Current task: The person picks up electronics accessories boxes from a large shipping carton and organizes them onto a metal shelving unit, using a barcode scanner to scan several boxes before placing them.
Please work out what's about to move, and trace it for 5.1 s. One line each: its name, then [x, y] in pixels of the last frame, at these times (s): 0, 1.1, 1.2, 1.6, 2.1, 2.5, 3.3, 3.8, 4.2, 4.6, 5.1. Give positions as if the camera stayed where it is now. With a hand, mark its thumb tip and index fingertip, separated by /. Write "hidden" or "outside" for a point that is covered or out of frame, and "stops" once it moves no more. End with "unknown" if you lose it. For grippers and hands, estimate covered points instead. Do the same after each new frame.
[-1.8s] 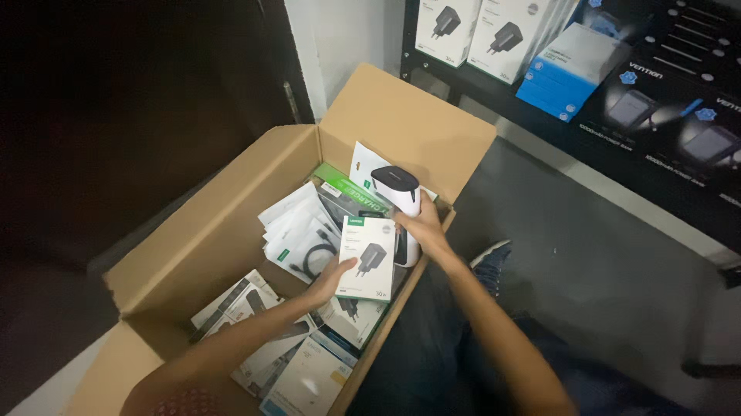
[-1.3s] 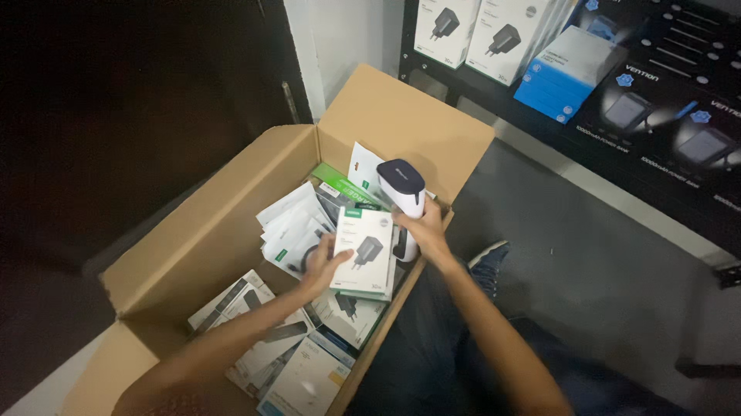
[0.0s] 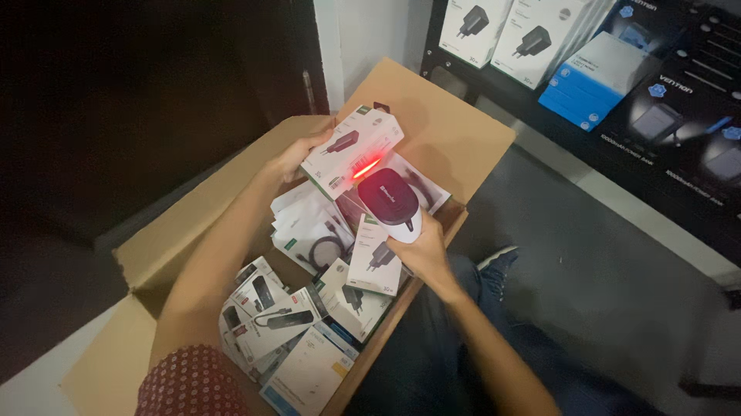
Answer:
white and black barcode scanner: [394, 208] [387, 201] [377, 198] [383, 205] hidden hidden hidden [385, 204] stops
white and green charger box: [351, 150] [344, 140] [336, 129] [336, 140] [385, 160] [420, 178] [386, 214] [382, 235] [374, 259] stops
left hand: [335, 131]/[343, 141] [324, 122]/[333, 125] [316, 116]/[319, 111] [312, 135]/[306, 124] [358, 150]/[352, 134] [390, 174]/[384, 151] [377, 207]/[362, 196] [376, 225]/[357, 213] [387, 237]/[357, 191] [439, 208]/[435, 178] [737, 267]/outside
right hand: [387, 235]/[393, 218] [381, 231]/[398, 209] [376, 225]/[391, 201] [384, 229]/[390, 203] [386, 222]/[392, 198] [453, 206]/[445, 188] [399, 231]/[412, 212] [394, 255]/[411, 220] [403, 240]/[414, 209] [494, 213]/[502, 200] outside

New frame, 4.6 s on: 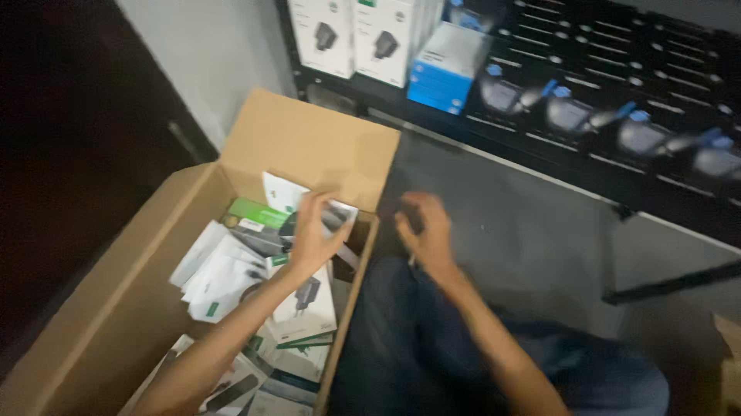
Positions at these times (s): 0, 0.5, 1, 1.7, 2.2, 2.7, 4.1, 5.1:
left hand: [351, 222]/[337, 194] [599, 199]/[611, 162] [575, 146]/[505, 85] [570, 144]/[510, 84] [735, 132]/outside outside outside outside
right hand: [401, 212]/[404, 197] [632, 209]/[695, 193] [738, 182]/outside [736, 190]/outside [740, 198]/outside [726, 213]/outside [721, 208]/outside [722, 199]/outside

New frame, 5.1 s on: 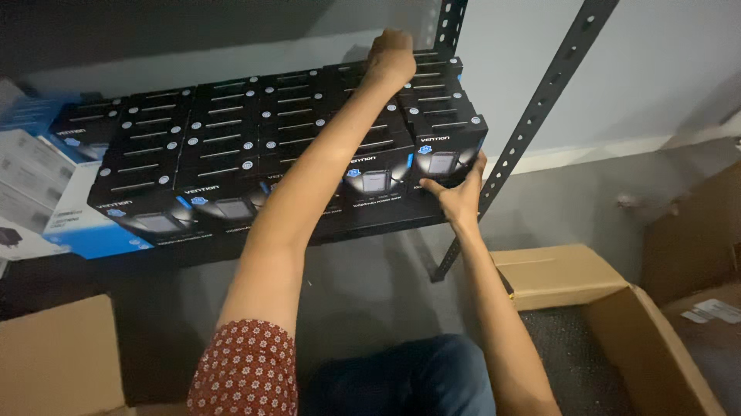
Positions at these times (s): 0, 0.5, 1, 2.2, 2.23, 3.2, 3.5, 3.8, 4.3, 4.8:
left hand: [389, 62]/[401, 66] [410, 67]/[417, 62] [427, 74]/[416, 70] [453, 57]/[410, 56] [453, 57]/[412, 58] [435, 48]/[427, 61] [427, 37]/[423, 52] [423, 42]/[425, 66] [411, 51]/[413, 73] [407, 54]/[399, 76]
right hand: [421, 179]/[474, 146] [411, 173]/[488, 134] [411, 173]/[490, 139] [405, 170]/[488, 130] [406, 171]/[488, 130] [491, 137]/[493, 131] [454, 189]/[483, 159] [559, 116]/[550, 113] [480, 113]/[457, 100] [506, 108]/[472, 89]

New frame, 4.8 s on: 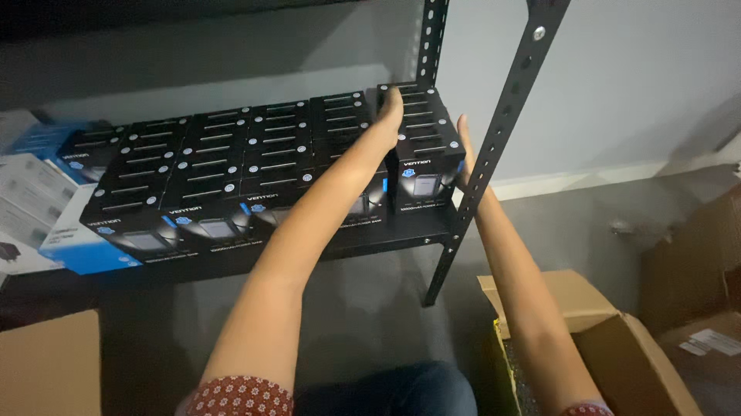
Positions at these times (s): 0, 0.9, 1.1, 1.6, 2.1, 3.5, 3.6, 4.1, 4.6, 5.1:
left hand: [399, 87]/[394, 106] [389, 81]/[387, 102] [383, 78]/[377, 92] [318, 70]/[325, 112] [344, 73]/[329, 74] [343, 90]/[332, 83] [343, 88]/[329, 81] [344, 96]/[344, 100] [337, 63]/[336, 89] [340, 69]/[334, 69]
right hand: [484, 137]/[456, 120] [461, 119]/[433, 107] [458, 130]/[430, 119] [487, 214]/[489, 194] [341, 231]/[363, 190] [333, 215]/[341, 175] [338, 215]/[346, 172] stops

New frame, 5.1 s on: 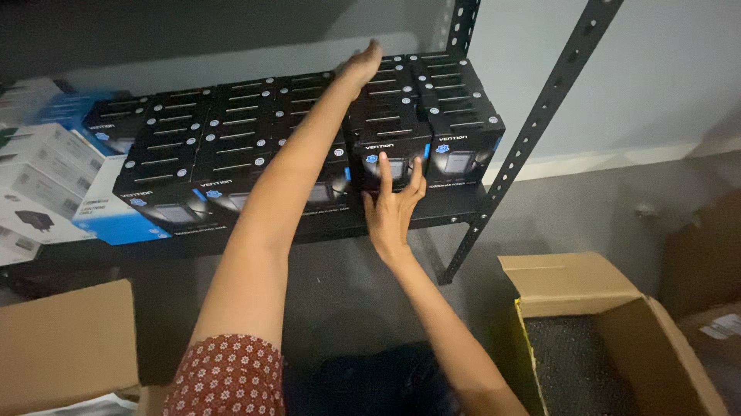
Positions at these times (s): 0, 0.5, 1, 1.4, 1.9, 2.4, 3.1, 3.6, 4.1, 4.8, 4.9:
left hand: [375, 42]/[366, 42] [366, 41]/[358, 54] [365, 32]/[354, 43] [369, 38]/[354, 50] [359, 39]/[342, 53] [399, 55]/[369, 49] [381, 42]/[346, 51] [368, 39]/[350, 51] [360, 48]/[348, 61] [358, 55]/[348, 65] [355, 52]/[345, 67]
right hand: [368, 192]/[383, 157] [370, 190]/[384, 157] [463, 86]/[463, 66] [391, 168]/[420, 127] [377, 178]/[392, 148] [381, 180]/[386, 148] [410, 167]/[446, 145] [605, 139]/[605, 141] [511, 78]/[482, 75] [493, 103]/[456, 94] [493, 103]/[455, 94]

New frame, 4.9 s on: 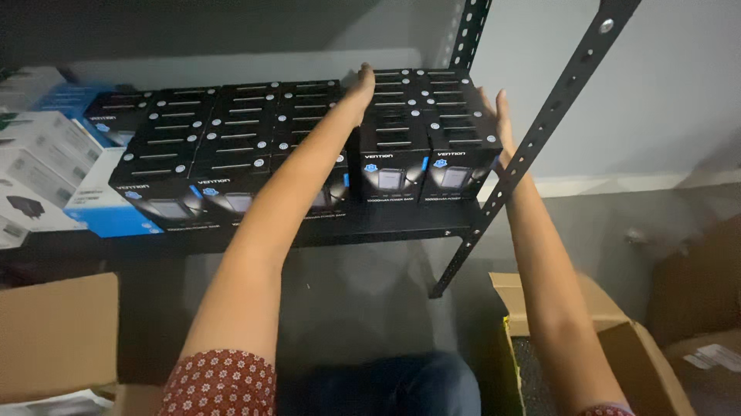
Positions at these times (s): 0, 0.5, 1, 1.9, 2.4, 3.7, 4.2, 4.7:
row of black Vention power bank boxes: [307, 147] [307, 147] [327, 148] [334, 137] stops
left hand: [363, 63]/[352, 77] [323, 38]/[324, 71] [326, 68]/[315, 77] [335, 71]/[326, 68] [336, 52]/[332, 61] [298, 58]/[296, 65] [332, 74]/[317, 105] [329, 75]/[305, 78]
right hand: [494, 121]/[458, 110] [539, 148]/[573, 119] [316, 216]/[330, 184] [346, 192]/[315, 164] [333, 195]/[316, 162] [329, 196]/[314, 167] stops

